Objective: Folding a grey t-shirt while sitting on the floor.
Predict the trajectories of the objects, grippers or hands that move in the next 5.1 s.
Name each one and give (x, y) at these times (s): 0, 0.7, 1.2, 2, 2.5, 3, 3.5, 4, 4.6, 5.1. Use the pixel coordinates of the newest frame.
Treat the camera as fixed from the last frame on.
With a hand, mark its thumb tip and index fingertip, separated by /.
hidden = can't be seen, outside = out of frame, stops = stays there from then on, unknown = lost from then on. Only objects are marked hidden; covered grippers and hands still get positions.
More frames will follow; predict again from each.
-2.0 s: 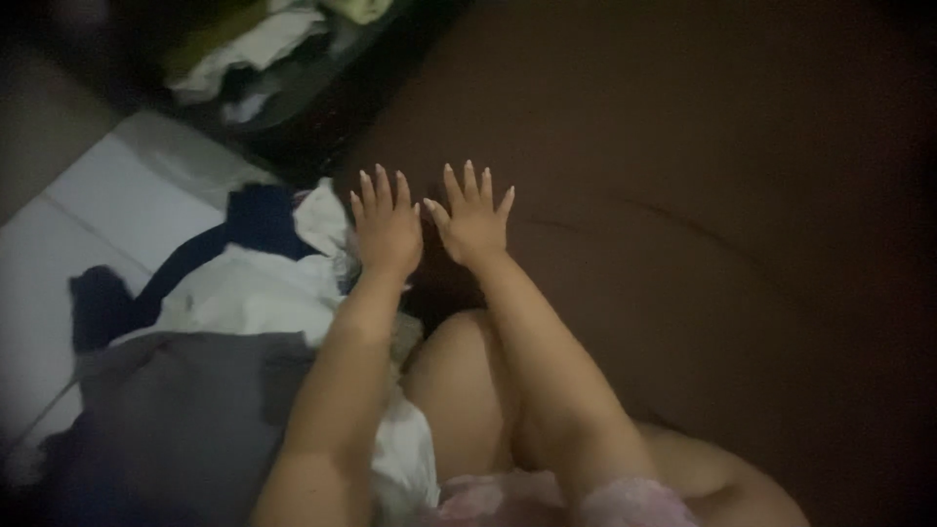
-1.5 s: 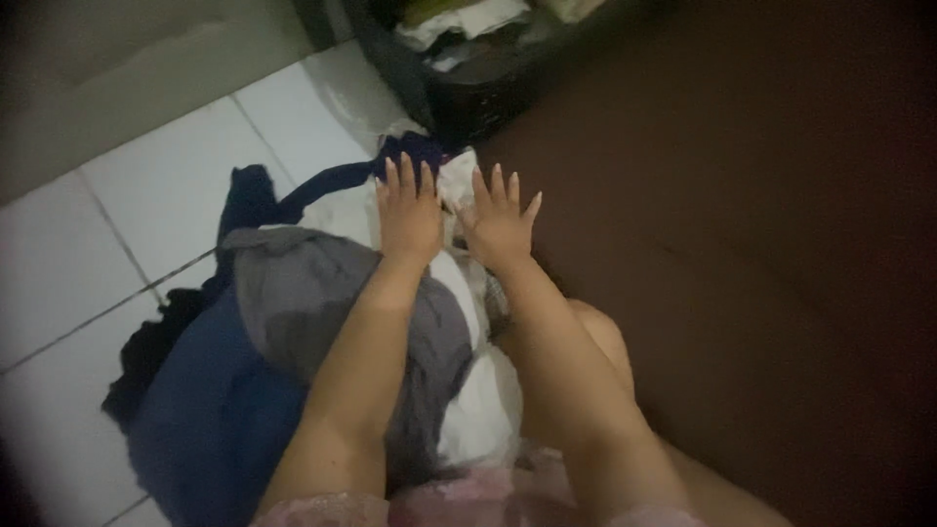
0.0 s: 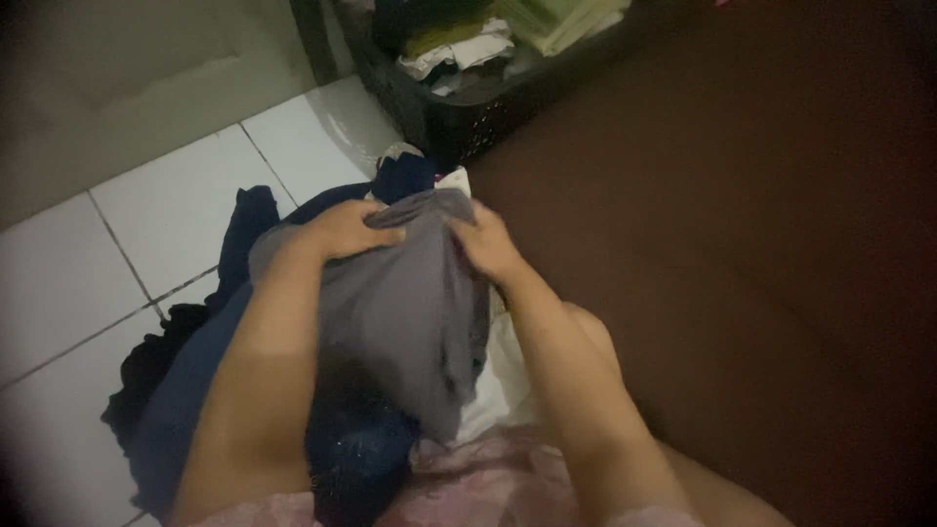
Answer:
grey t-shirt with yellow print: (392, 300) (423, 262) (460, 211) (575, 181) (633, 213) (731, 270) (798, 313) (754, 301) (720, 269) (699, 280)
left hand: (405, 239)/(388, 221) (426, 145)/(410, 170) (456, 114)/(452, 99) (519, 75)/(531, 75) (574, 162)/(567, 124) (652, 223)/(641, 194) (705, 284)/(685, 231) (631, 247)/(641, 205) (629, 327)/(625, 300) (593, 325)/(597, 313)
right hand: (448, 219)/(444, 207) (427, 281)/(432, 249) (447, 215)/(466, 182) (543, 185)/(537, 154) (670, 178)/(661, 160) (748, 245)/(743, 221) (811, 313)/(803, 274) (764, 311)/(771, 291) (677, 311)/(689, 304) (641, 358)/(657, 355)

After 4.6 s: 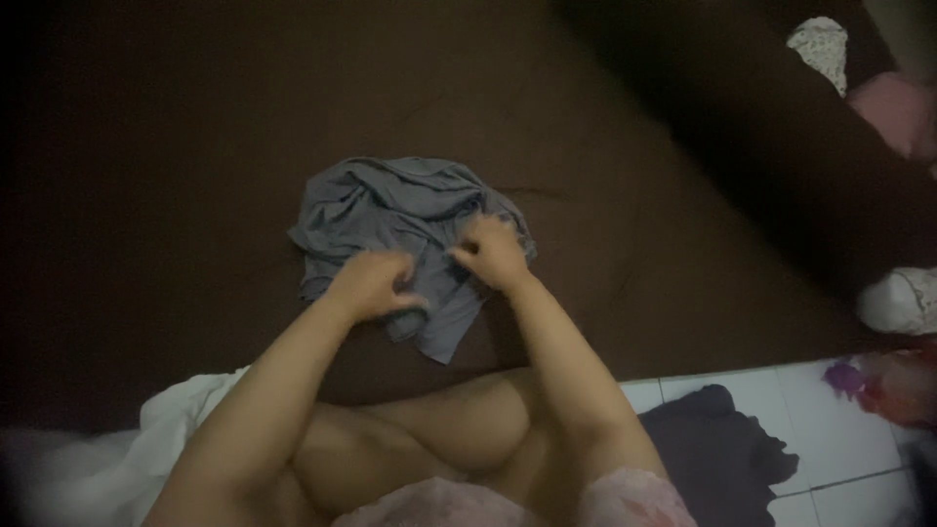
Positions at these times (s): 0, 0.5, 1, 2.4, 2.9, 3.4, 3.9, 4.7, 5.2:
grey t-shirt with yellow print: (410, 242) (413, 246) (413, 257) (417, 266) (418, 266) (416, 267) (421, 269) (421, 279) (420, 279)
left hand: (417, 298)/(402, 273) (389, 312)/(389, 297) (329, 309)/(317, 305) (404, 257)/(412, 266) (388, 285)/(391, 260) (409, 304)/(389, 266) (423, 283)/(395, 249) (412, 264)/(409, 242) (400, 263)/(406, 245)
right hand: (453, 255)/(461, 241) (449, 312)/(465, 296) (499, 301)/(505, 292) (451, 284)/(457, 287) (446, 263)/(450, 261) (477, 275)/(457, 258) (460, 273)/(454, 256) (467, 297)/(453, 268) (455, 289)/(459, 257)

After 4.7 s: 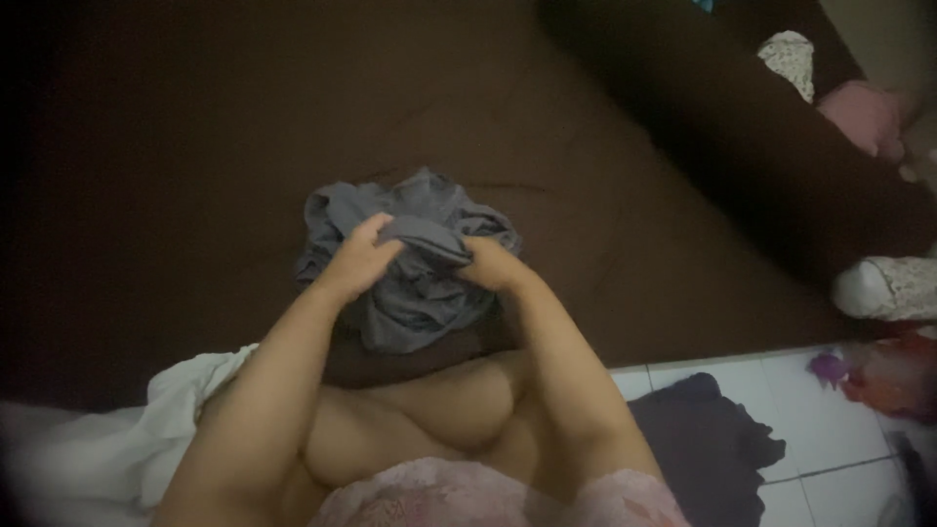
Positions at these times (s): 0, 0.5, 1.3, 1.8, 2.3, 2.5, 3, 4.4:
grey t-shirt with yellow print: (411, 259) (410, 258) (408, 271) (413, 269) (409, 268) (415, 275) (403, 257) (393, 254)
left hand: (403, 242)/(400, 222) (391, 242)/(398, 225) (390, 224)/(401, 232) (433, 283)/(415, 229) (392, 226)/(387, 224) (418, 281)/(411, 248) (369, 203)/(402, 211) (317, 181)/(346, 175)
right hand: (456, 277)/(443, 249) (445, 268)/(450, 238) (442, 279)/(433, 243) (460, 250)/(440, 230) (460, 259)/(447, 236) (477, 227)/(460, 202) (440, 235)/(455, 200) (441, 252)/(450, 252)

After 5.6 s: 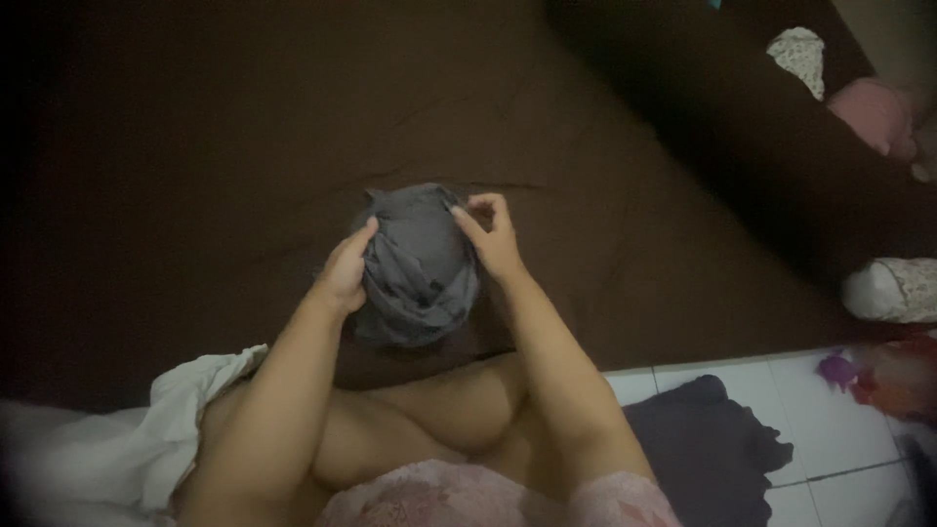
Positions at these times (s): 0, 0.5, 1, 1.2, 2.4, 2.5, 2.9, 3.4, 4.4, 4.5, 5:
left hand: (375, 217)/(401, 231) (394, 257)/(390, 236) (316, 241)/(287, 230) (333, 241)/(293, 212) (296, 230)/(293, 225) (279, 235)/(276, 231) (370, 233)/(353, 217) (335, 208)/(331, 200) (391, 309)/(390, 294) (387, 320)/(385, 305) (405, 308)/(388, 282)
right hand: (459, 211)/(476, 201) (471, 209)/(468, 223) (552, 203)/(532, 209) (503, 223)/(515, 223) (547, 202)/(530, 206) (551, 207)/(536, 212) (470, 225)/(478, 212) (489, 208)/(493, 207) (463, 245)/(468, 219) (461, 249)/(474, 232) (461, 229)/(473, 224)

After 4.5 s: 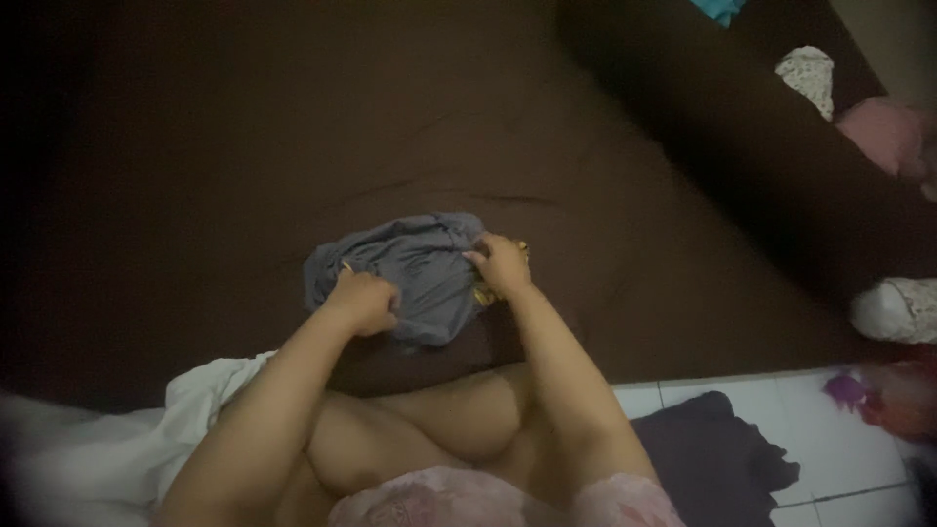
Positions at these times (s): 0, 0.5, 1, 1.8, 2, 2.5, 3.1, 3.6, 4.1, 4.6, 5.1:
left hand: (391, 326)/(389, 310) (409, 313)/(392, 287) (378, 192)/(407, 212) (418, 284)/(396, 228) (410, 279)/(412, 268) (381, 206)/(407, 203) (376, 208)/(402, 209) (322, 209)/(332, 207) (307, 207)/(317, 205) (380, 217)/(396, 216) (408, 262)/(399, 219)
right hand: (465, 255)/(478, 238) (465, 236)/(476, 231) (446, 285)/(437, 256) (433, 268)/(431, 267) (453, 241)/(450, 246) (463, 219)/(475, 218) (449, 222)/(444, 207) (506, 216)/(509, 203) (493, 244)/(527, 199) (458, 250)/(476, 215) (483, 241)/(480, 242)

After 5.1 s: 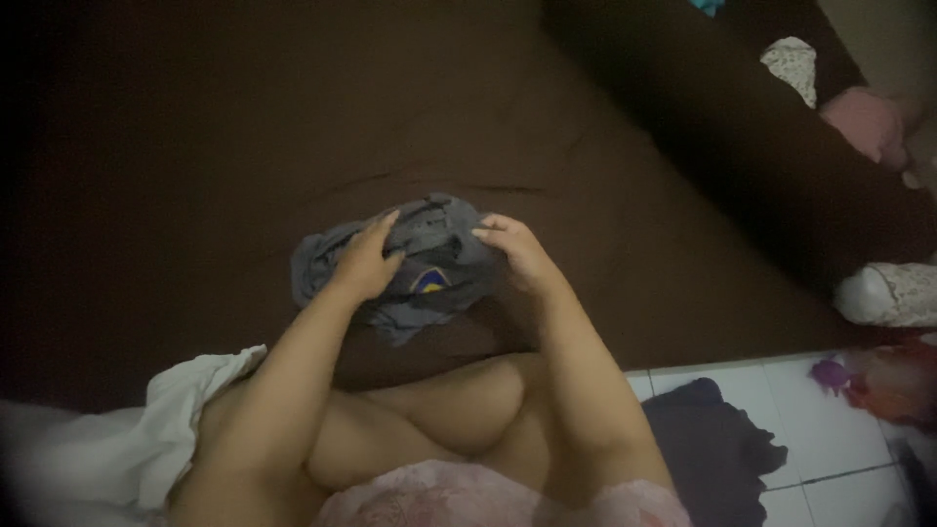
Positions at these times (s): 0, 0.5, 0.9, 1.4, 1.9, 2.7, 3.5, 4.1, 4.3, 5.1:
grey t-shirt with yellow print: (410, 268) (409, 273) (407, 268) (408, 277) (385, 253) (382, 261) (390, 260) (382, 264) (363, 258) (359, 264)
left hand: (401, 253)/(391, 210) (407, 241)/(397, 243) (352, 223)/(350, 238) (395, 245)/(382, 247) (202, 192)/(207, 195) (320, 243)/(288, 239) (237, 181)/(216, 190) (244, 212)/(233, 216) (171, 194)/(173, 194) (405, 290)/(400, 267)
right hand: (477, 233)/(473, 233) (445, 247)/(463, 216) (448, 248)/(453, 232) (465, 264)/(458, 247) (509, 230)/(508, 221) (446, 253)/(452, 227) (519, 206)/(520, 208) (480, 251)/(489, 219) (504, 226)/(503, 207) (471, 234)/(487, 208)

